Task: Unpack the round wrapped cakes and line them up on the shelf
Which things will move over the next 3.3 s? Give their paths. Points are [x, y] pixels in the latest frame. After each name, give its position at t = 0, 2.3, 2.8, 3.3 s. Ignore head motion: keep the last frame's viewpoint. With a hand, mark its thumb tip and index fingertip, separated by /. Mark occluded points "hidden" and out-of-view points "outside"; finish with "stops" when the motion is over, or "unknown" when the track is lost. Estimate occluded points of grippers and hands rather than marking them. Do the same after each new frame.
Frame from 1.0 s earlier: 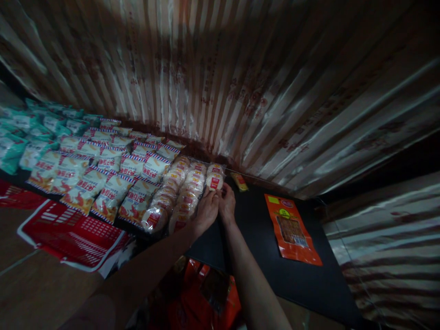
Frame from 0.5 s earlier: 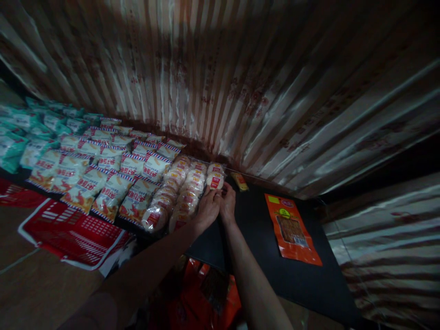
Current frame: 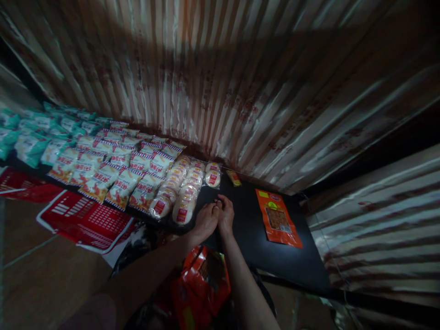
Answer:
left hand: [215, 208]/[219, 207] [174, 254]/[176, 247] unknown

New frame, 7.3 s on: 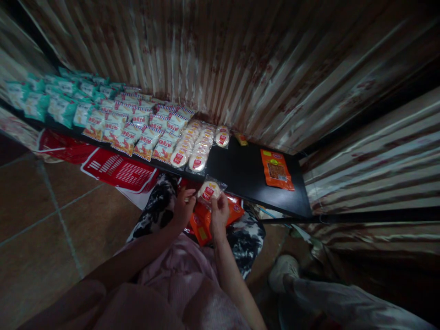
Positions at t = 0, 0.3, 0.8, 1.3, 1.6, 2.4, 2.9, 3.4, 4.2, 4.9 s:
round wrapped cake with red label: [209, 192] [204, 192] [194, 189] [197, 190] [202, 187] [224, 183] [224, 172] [226, 165] [226, 148] [224, 143]
left hand: [195, 197]/[195, 191] [200, 198]/[201, 192] [197, 193]/[199, 189] [194, 188]/[199, 189] [201, 189]/[204, 189] [215, 187]/[217, 184] [219, 180]/[223, 174] [223, 181]/[222, 168] [228, 164]/[229, 153] [229, 155]/[227, 150]
right hand: [214, 196]/[215, 190] [203, 199]/[206, 192] [195, 204]/[197, 193] [203, 201]/[204, 193] [206, 200]/[208, 190] [225, 190]/[231, 184] [230, 178]/[230, 174] [232, 170]/[232, 169] [232, 153]/[232, 154] [231, 148]/[230, 150]

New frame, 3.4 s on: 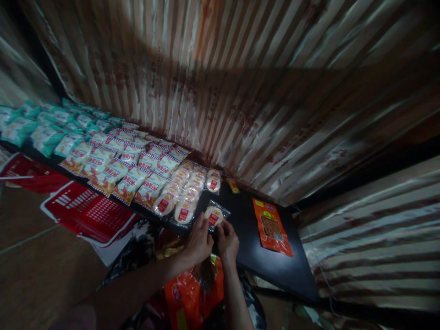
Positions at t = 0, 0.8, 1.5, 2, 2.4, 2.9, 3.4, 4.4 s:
round wrapped cake with red label: [214, 216] [215, 195] [213, 189] stops
left hand: [209, 239]/[209, 219] [216, 216]/[217, 201] [217, 204]/[216, 197] [215, 203]/[216, 196] [215, 203]/[216, 196] [216, 203]/[215, 196] [216, 217]/[219, 210] [159, 275]/[164, 272]
right hand: [220, 224]/[220, 220] [221, 202]/[221, 201] [220, 195]/[219, 195] [217, 195]/[220, 192] [217, 194]/[220, 191] [217, 193]/[222, 190] [218, 210]/[219, 204] [160, 284]/[155, 276]

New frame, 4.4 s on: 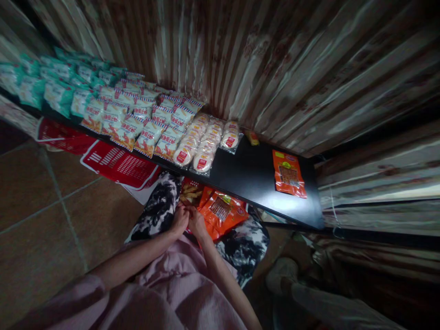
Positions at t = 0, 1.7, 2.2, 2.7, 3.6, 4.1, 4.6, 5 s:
round wrapped cake with red label: hidden hidden [185, 203] [190, 206] [199, 210] [199, 210] [197, 209] [196, 207]

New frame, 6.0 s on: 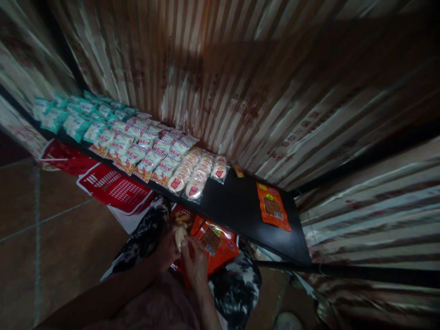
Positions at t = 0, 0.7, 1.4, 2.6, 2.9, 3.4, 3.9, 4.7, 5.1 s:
round wrapped cake with red label: [181, 238] [190, 239] [207, 227] [219, 199] [220, 196] [220, 186] [218, 180] stops
right hand: [185, 244]/[183, 239] [197, 239]/[194, 233] [214, 231]/[214, 235] [224, 207]/[225, 205] [224, 203]/[225, 201] [224, 193]/[225, 192] [223, 186]/[223, 184] [223, 186]/[224, 181] [222, 184]/[224, 180]

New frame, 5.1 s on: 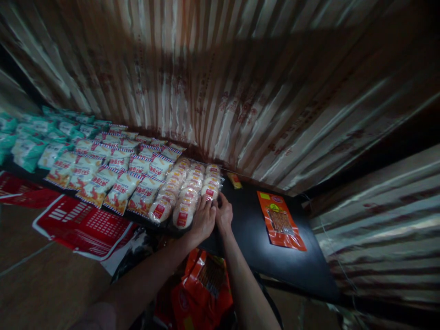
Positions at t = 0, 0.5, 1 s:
left hand: [213, 208]/[213, 200] [215, 219]/[218, 213] [193, 261]/[201, 253]
right hand: [216, 200]/[218, 193] [220, 212]/[219, 204] [201, 252]/[195, 240]

